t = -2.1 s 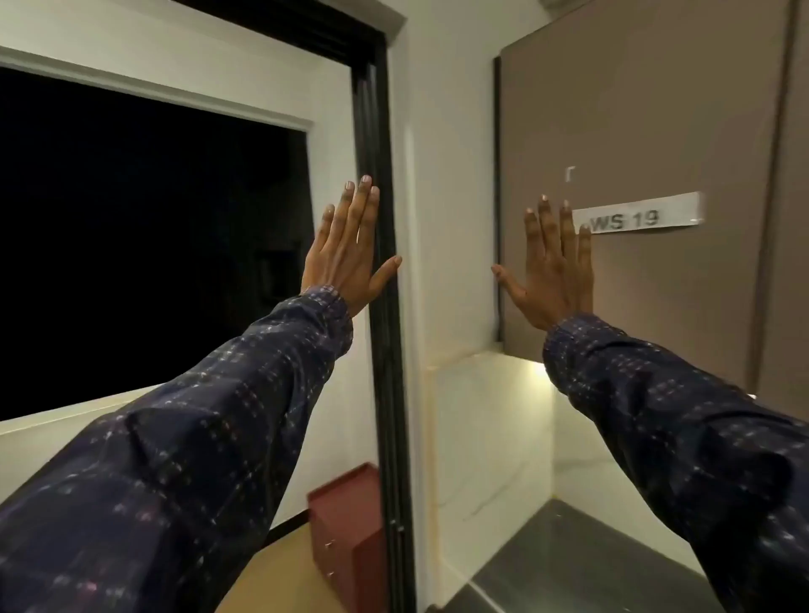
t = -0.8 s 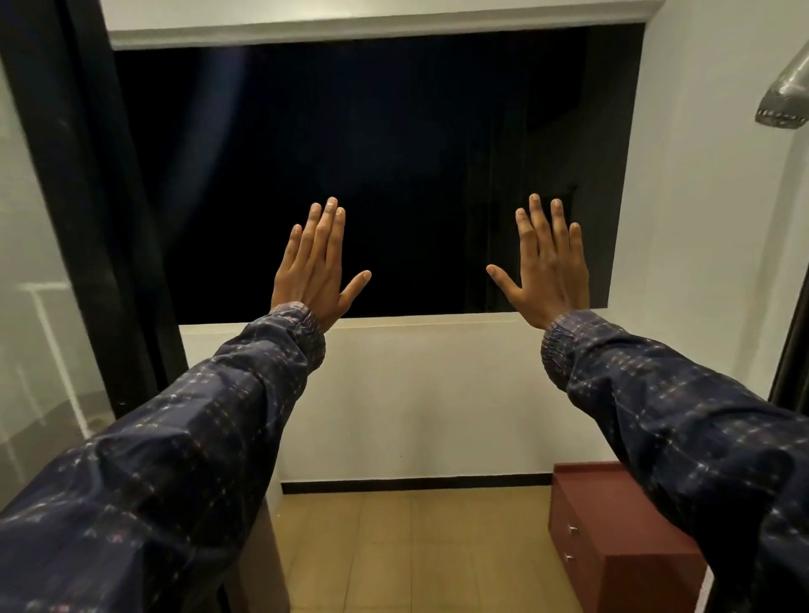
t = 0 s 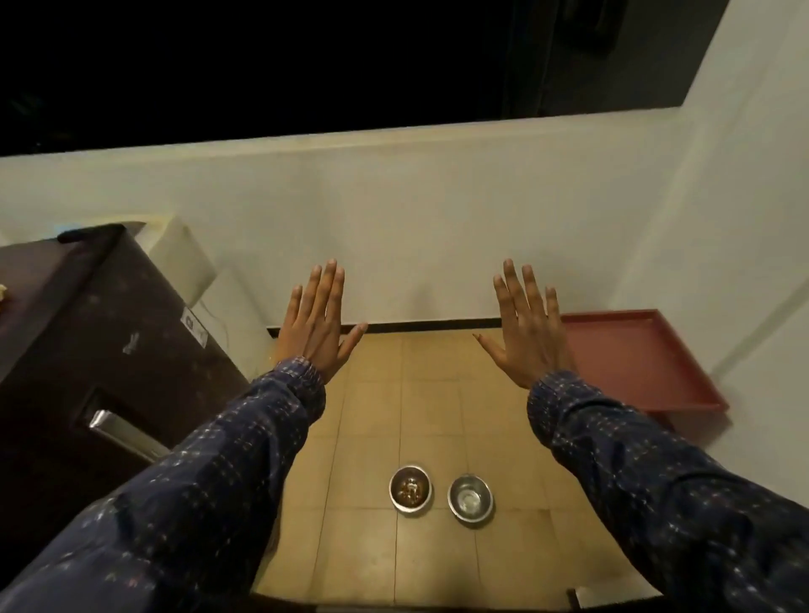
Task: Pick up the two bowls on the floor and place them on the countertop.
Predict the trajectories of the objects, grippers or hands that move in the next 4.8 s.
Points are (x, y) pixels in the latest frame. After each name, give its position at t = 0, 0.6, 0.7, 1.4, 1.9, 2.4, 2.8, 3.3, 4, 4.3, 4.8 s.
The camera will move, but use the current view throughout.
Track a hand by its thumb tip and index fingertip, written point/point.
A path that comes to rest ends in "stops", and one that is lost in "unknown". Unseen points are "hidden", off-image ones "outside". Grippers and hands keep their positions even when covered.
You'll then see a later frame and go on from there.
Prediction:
steel bowl with kibble: (410, 489) (410, 489) (410, 489) (413, 486) (412, 482) (408, 418) (398, 334) (405, 271) (452, 350) outside hidden
steel water bowl: (470, 499) (470, 499) (470, 499) (471, 499) (469, 488) (467, 425) (493, 345) (536, 284) (742, 434) hidden hidden
left hand: (364, 322)/(335, 274) (396, 430)/(376, 404) (400, 445)/(380, 422) (398, 498)/(404, 517) (400, 497)/(406, 506) (390, 429)/(398, 432) (375, 350)/(385, 353) (367, 287)/(382, 295) (394, 326)/(410, 353) (610, 560)/outside unknown
right hand: (478, 335)/(503, 280) (471, 442)/(485, 411) (471, 455)/(484, 427) (488, 506)/(492, 516) (483, 498)/(477, 500) (485, 433)/(476, 434) (518, 356)/(508, 356) (580, 300)/(566, 305) outside unknown

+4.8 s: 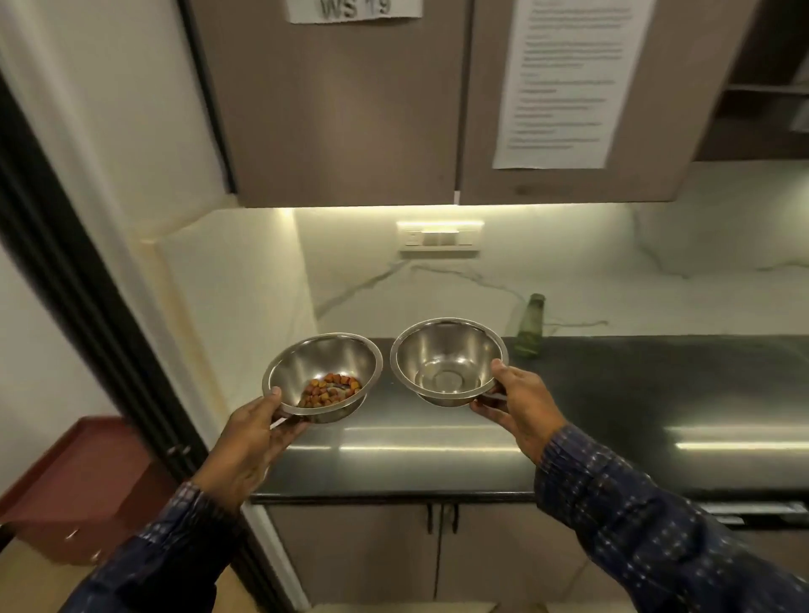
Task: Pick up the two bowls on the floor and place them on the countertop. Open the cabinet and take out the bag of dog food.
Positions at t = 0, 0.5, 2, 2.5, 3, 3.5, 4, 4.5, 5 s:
steel bowl with kibble: (324, 377) (443, 352) (430, 372) stops
steel water bowl: (449, 360) (555, 358) (523, 362) stops
brown cabinet door with instruction sheet: (594, 82) (594, 82) (594, 82) (594, 82) outside outside outside outside outside
left hand: (286, 390)/(304, 399) (422, 363)/(436, 369) (415, 383)/(418, 394) (487, 192)/(485, 167) (501, 56)/outside (595, 20)/outside outside outside (678, 186)/(671, 150)
right hand: (499, 365)/(482, 379) (587, 374)/(572, 380) (559, 388)/(556, 400) (546, 230)/(532, 242) (568, 176)/(541, 186) (603, 194)/(587, 221) outside outside outside

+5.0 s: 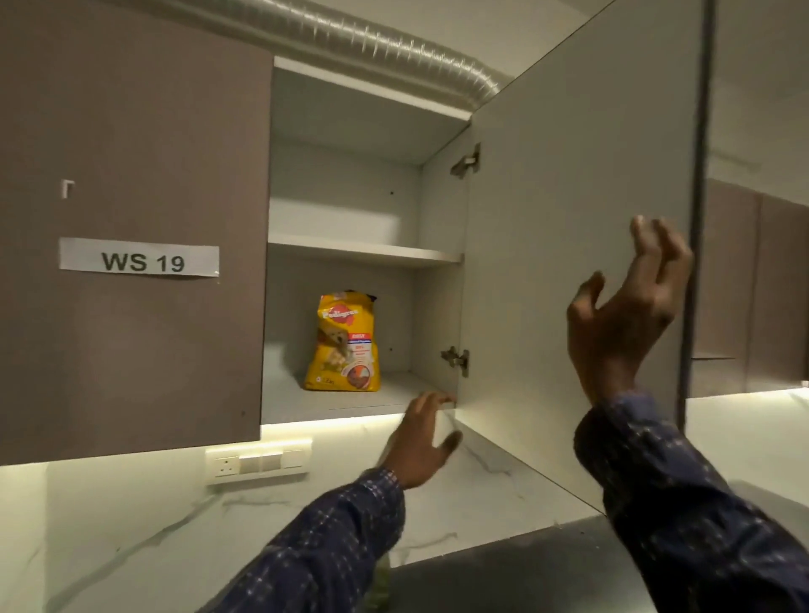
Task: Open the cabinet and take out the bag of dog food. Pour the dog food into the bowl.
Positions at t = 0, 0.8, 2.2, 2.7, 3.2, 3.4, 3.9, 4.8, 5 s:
yellow Pedigree dog food bag: (344, 343) (346, 342) outside outside outside stops
left hand: (453, 429)/(442, 395) (319, 327)/(323, 347) outside outside outside outside outside outside outside
right hand: (583, 282)/(607, 238) (359, 327)/(367, 340) outside outside outside outside (317, 604)/outside (315, 595)/outside (315, 597)/outside

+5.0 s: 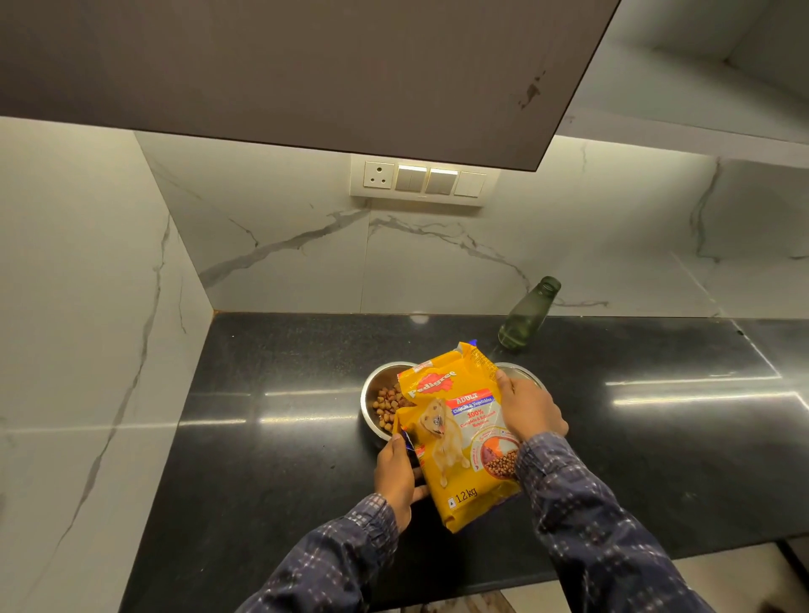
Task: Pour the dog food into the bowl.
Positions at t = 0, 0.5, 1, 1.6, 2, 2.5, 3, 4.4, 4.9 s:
yellow Pedigree dog food bag: (460, 434) (458, 433) (457, 436) (455, 433) (456, 436) (453, 436) (462, 454) (464, 409) (467, 401)
left hand: (399, 434)/(410, 436) (397, 432)/(410, 435) (398, 431)/(414, 433) (391, 437)/(411, 440) (399, 436)/(419, 440) (392, 445)/(414, 451) (386, 440)/(409, 444) (419, 441)/(436, 439) (434, 442)/(451, 440)
right hand: (503, 369)/(505, 394) (501, 368)/(502, 392) (495, 374)/(498, 401) (497, 372)/(496, 401) (497, 374)/(496, 404) (496, 378)/(487, 406) (516, 425)/(497, 442) (485, 341)/(489, 354) (476, 334)/(487, 353)

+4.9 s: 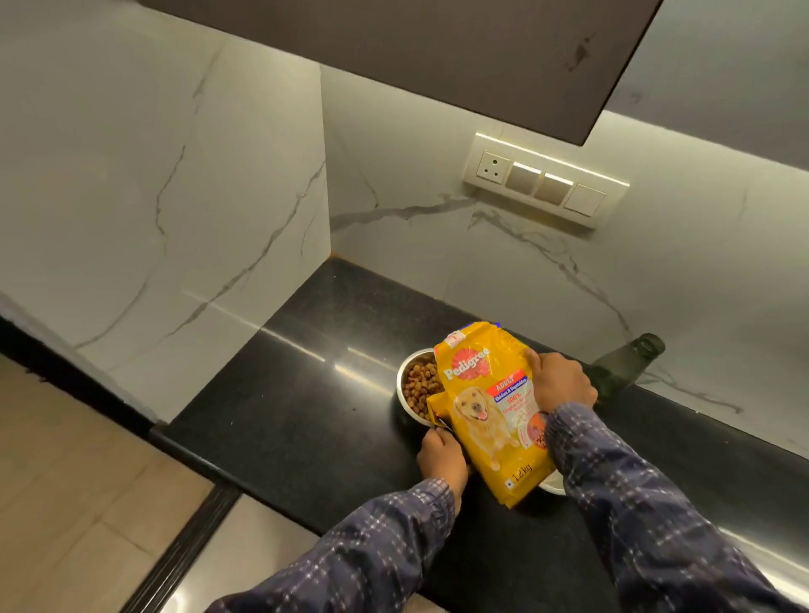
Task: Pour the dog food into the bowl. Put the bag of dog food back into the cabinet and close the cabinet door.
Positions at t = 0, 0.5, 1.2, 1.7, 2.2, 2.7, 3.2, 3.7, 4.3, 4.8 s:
yellow Pedigree dog food bag: (492, 409) (497, 400) (497, 407) (500, 423) (494, 442) (463, 472) (463, 477) (524, 387) (521, 330) (523, 325)
left hand: (442, 429)/(459, 436) (454, 430)/(471, 430) (443, 422)/(450, 425) (434, 420)/(439, 415) (435, 415)/(431, 414) (432, 440)/(437, 431) (428, 519)/(443, 457) (514, 359)/(506, 354) (510, 300)/(507, 302) (515, 283)/(505, 284)
right hand: (529, 350)/(537, 376) (533, 343)/(544, 373) (532, 349)/(540, 379) (563, 397)/(543, 416) (587, 458)/(544, 457) (491, 529)/(535, 476) (492, 493)/(501, 477) (611, 367)/(604, 362) (558, 325)/(570, 323) (580, 311)/(576, 312)

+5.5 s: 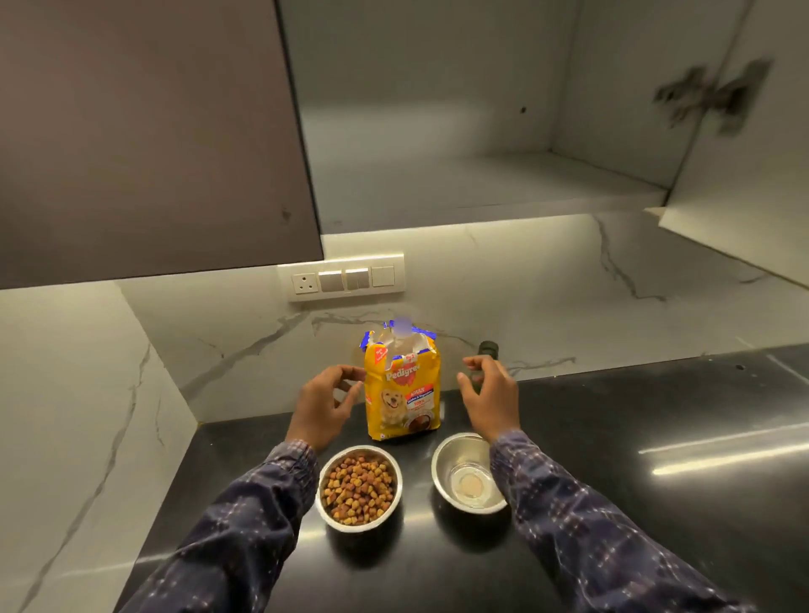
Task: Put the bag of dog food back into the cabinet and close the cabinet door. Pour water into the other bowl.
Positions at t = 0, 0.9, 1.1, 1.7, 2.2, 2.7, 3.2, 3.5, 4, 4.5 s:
brown cabinet door with instruction sheet: (752, 152) (752, 152) (752, 152) outside outside outside (542, 20) stops

